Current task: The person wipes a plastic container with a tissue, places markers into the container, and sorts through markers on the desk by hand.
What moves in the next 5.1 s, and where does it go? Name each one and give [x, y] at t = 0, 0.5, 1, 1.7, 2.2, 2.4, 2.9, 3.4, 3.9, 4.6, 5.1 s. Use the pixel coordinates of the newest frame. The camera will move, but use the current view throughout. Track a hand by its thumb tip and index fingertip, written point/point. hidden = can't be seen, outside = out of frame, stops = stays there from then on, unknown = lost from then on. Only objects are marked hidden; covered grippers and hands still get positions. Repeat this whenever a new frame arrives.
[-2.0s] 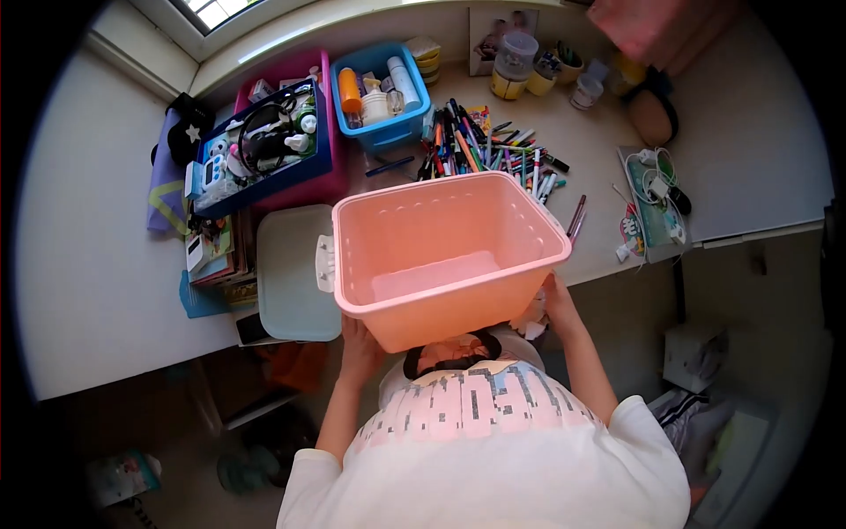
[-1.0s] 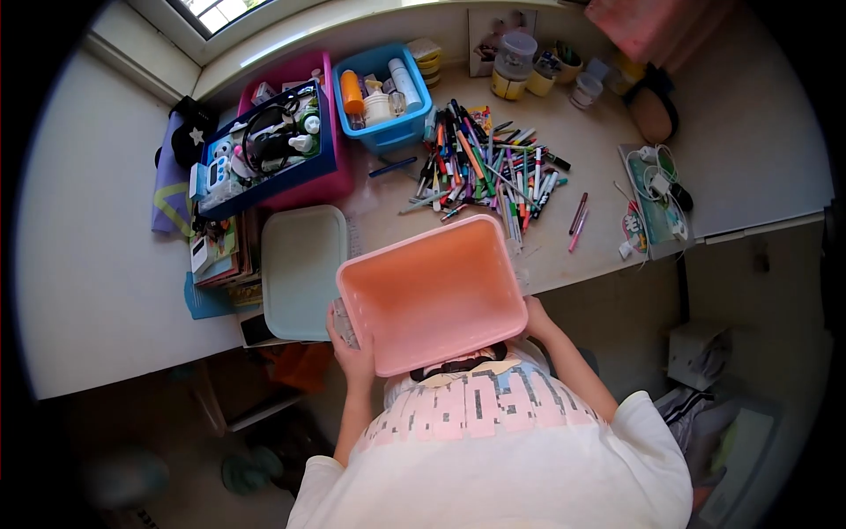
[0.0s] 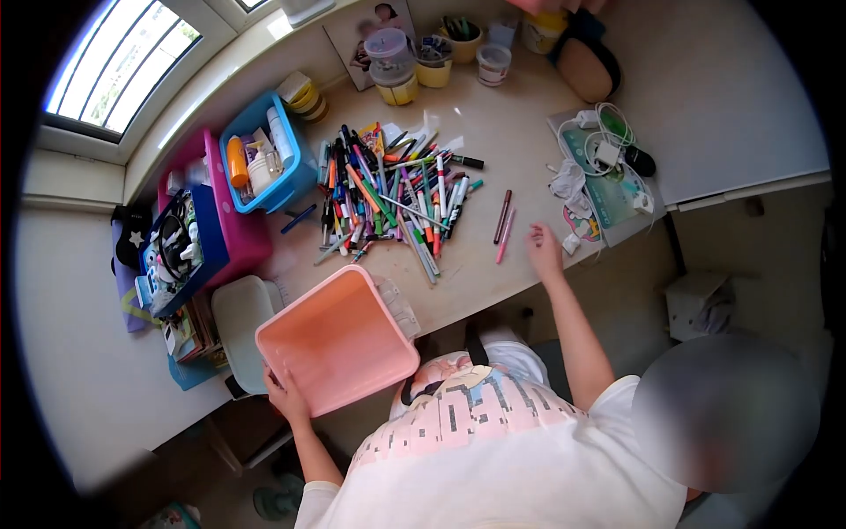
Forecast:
pink plastic container: [338, 340] [330, 344] [310, 332] stops
pile of assorted pens and markers: [390, 192] [390, 192] [390, 192] [390, 192] [403, 183] [404, 177] [398, 179] [404, 173] stops
brown marker: [502, 217] [502, 217] [502, 217] [497, 222] [492, 225] [486, 226] [487, 223] hidden hidden hidden hidden
dark blue pen: [299, 218] [299, 218] [299, 218] [299, 218] [299, 218] [299, 218] [331, 209] [370, 199] [359, 221] stops
black and white marker: hidden hidden hidden hidden hidden hidden hidden hidden [508, 224] [522, 205] [525, 203]
left hand: [286, 372]/[272, 363] [326, 405]/[312, 406] [337, 391]/[326, 399] [315, 181]/[293, 204] [373, 189]/[358, 195] [390, 183]/[372, 184] [316, 197]/[295, 209] [369, 201]/[362, 187] [431, 271]/[398, 245] [426, 264]/[420, 261] [417, 263]/[411, 257]
right hand: [524, 237]/[532, 225] [509, 215]/[520, 212] [393, 228]/[387, 211] [479, 200]/[481, 170] [473, 201]/[474, 173] [460, 185]/[460, 162] [474, 189]/[475, 165] [477, 218]/[490, 187] [499, 219]/[510, 208] [516, 218]/[520, 207] [491, 214]/[492, 200]

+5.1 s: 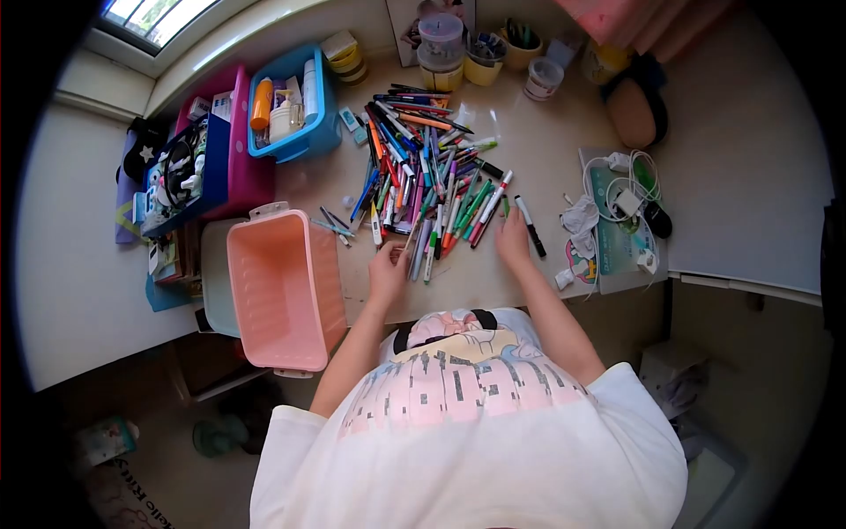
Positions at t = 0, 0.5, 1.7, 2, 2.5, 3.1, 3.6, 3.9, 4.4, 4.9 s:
white marker with red band: [492, 205] [492, 205] [516, 182] [517, 189] [517, 189] [517, 189] [517, 189] [501, 196] hidden hidden
bunch of green, teal and brown markers: hidden hidden [514, 195] [493, 205] [495, 207] [535, 210] [523, 200] [509, 210] [259, 254] [305, 315]
left hand: [408, 253]/[404, 245] [460, 240]/[457, 224] [456, 243]/[450, 229] [461, 239]/[454, 232] [458, 237]/[452, 233] [469, 241]/[461, 234] [450, 234]/[444, 220] [456, 225]/[451, 210] [268, 292]/[279, 271] [246, 333]/[247, 326]
right hand: [496, 226]/[501, 212] [484, 225]/[496, 224] [502, 197]/[509, 200] [485, 214]/[500, 205] [481, 204]/[490, 209] [529, 218]/[541, 209] [511, 199]/[528, 197] [499, 199]/[515, 194] [261, 270]/[264, 253] [312, 320]/[312, 311]

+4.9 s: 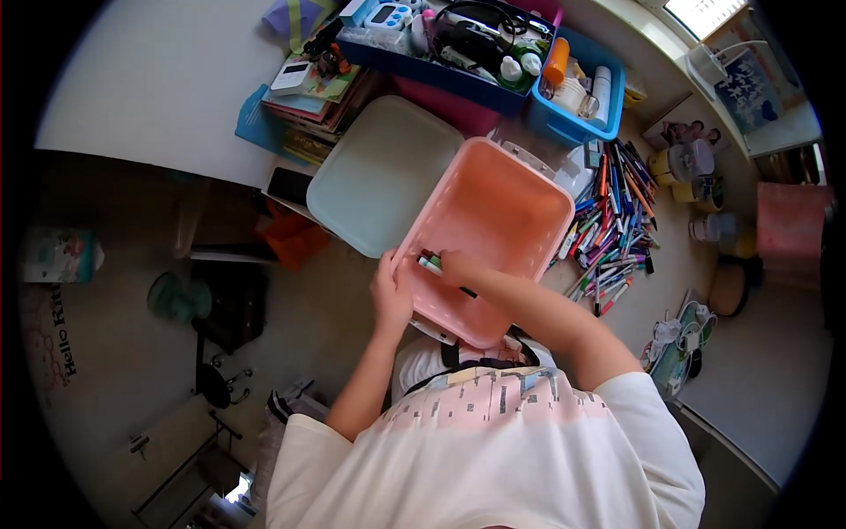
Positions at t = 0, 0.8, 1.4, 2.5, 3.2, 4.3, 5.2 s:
bunch of green, teal and brown markers: [443, 268] [471, 278] [463, 292] [461, 284] stops
bunch of green, orange and pink markers: hidden hidden hidden [631, 302] [618, 292] [633, 311] [456, 240]
left hand: [405, 259]/[402, 249] [462, 256]/[486, 240] [446, 282]/[467, 271] [599, 291]/[600, 280] [598, 292]/[592, 282] [615, 298]/[620, 287] [441, 252]/[441, 227]
right hand: [442, 277]/[442, 266] [610, 285]/[611, 276] [581, 307]/[594, 294] [629, 299]/[632, 306] [614, 292]/[618, 298] [632, 299]/[632, 301] [468, 262]/[464, 248]

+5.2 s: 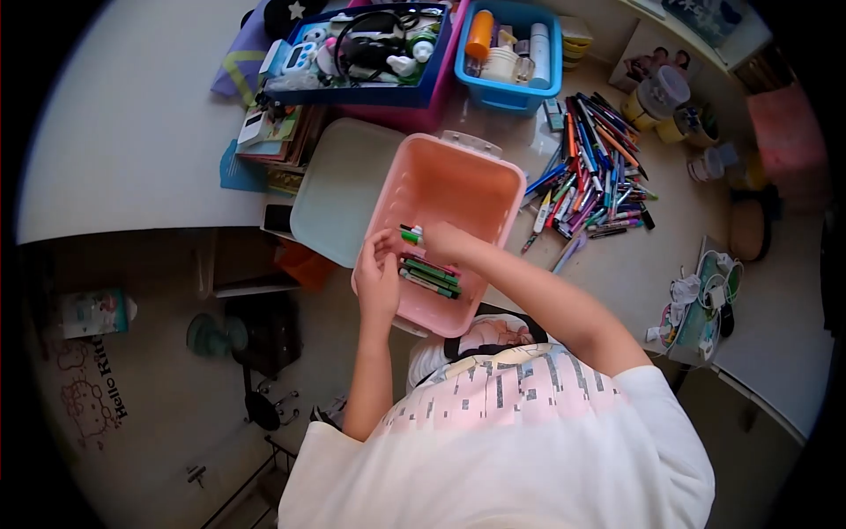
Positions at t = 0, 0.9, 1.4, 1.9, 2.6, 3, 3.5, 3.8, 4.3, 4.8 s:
bunch of green, teal and brown markers: [430, 276] [430, 276] [430, 276] [430, 276] [430, 276] [430, 276] [430, 276] [430, 276] [422, 276] [438, 249]
bunch of green, orange and pink markers: [416, 237] [445, 261] [449, 257] [448, 258] [446, 257] [447, 256] [436, 258] [415, 243] [423, 252] hidden
pale blue pen: [567, 254] [567, 254] [561, 260] [579, 272] [574, 281] [578, 285] [571, 265] stops
left hand: [386, 251]/[384, 228] [428, 260]/[458, 257] [424, 263]/[452, 256] [415, 262]/[447, 242] [416, 280]/[449, 236] [419, 270]/[452, 232] [404, 260]/[425, 225] [358, 286]/[343, 269] [361, 286]/[355, 272] [365, 286]/[358, 272]
right hand: [431, 255]/[428, 242] [614, 233]/[609, 215] [559, 244]/[574, 250] [589, 253]/[582, 255] [577, 262]/[573, 262] [581, 267]/[580, 264] [459, 257]/[455, 221] [427, 281]/[429, 218] [430, 287]/[425, 244] [435, 256]/[427, 242]

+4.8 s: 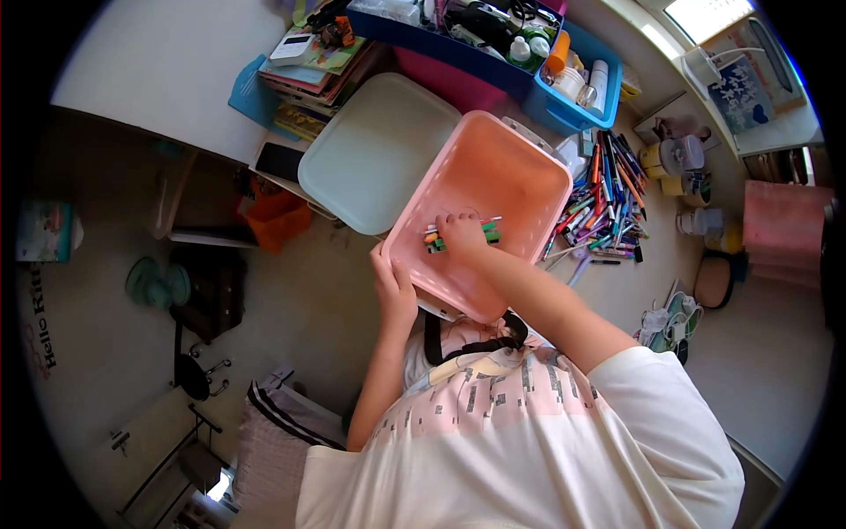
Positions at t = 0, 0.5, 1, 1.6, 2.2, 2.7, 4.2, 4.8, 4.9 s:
bunch of green, teal and brown markers: [463, 235] [466, 186] [464, 204] [471, 192] stops
pale blue pen: [579, 271] [579, 271] [579, 271] [579, 271] [594, 265] [639, 219] [634, 324] [634, 304] [641, 304]
bunch of purple and teal markers: hidden hidden hidden hidden hidden hidden [629, 328] [625, 306] [629, 306]
left hand: [399, 258]/[390, 240] [397, 258]/[390, 240] [400, 250]/[381, 226] [489, 228]/[498, 186] [613, 254]/[629, 239] [605, 225]/[606, 212] [614, 279]/[617, 269] [625, 285]/[623, 274] [612, 275]/[615, 265]
right hand: [451, 242]/[446, 226] [454, 198]/[447, 198] [467, 182]/[456, 179] [590, 280]/[598, 280] [577, 272]/[582, 275] [624, 223]/[627, 224] [621, 325]/[626, 334] [624, 293]/[621, 296] [631, 294]/[629, 293]

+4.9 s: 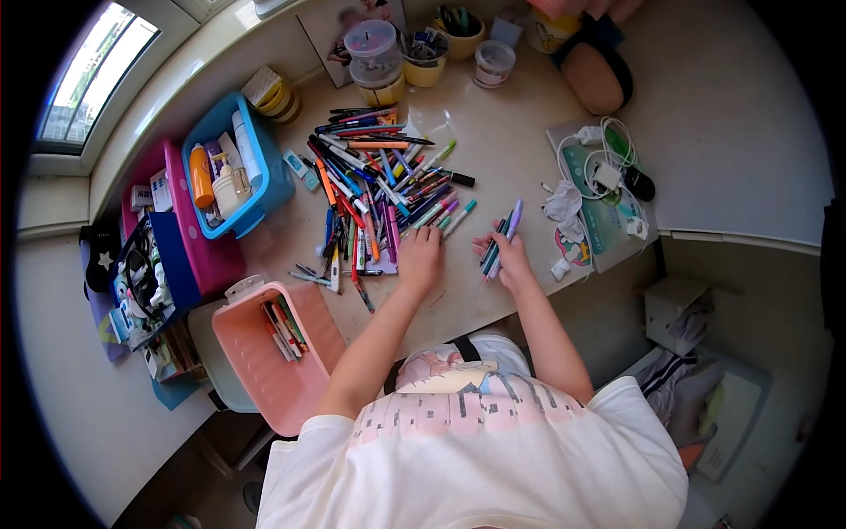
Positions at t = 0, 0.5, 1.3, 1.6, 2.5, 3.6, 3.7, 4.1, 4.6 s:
bunch of purple and teal markers: [502, 241] [506, 239] [495, 245] [502, 237] [506, 244] [286, 328] [292, 322] [286, 333] [292, 325]
left hand: [445, 246]/[437, 235] [442, 249]/[431, 241] [445, 241]/[438, 233] [427, 231]/[422, 219] [438, 255]/[435, 243] [272, 383]/[250, 375] [298, 374]/[275, 365] [316, 368]/[316, 363] [286, 352]/[296, 345]
right hand: [490, 231]/[490, 228] [491, 229]/[493, 234] [476, 234]/[477, 236] [485, 226]/[487, 221] [489, 233]/[492, 227] [274, 332]/[281, 330] [279, 328]/[290, 322] [272, 312]/[275, 312] [282, 289]/[284, 304]

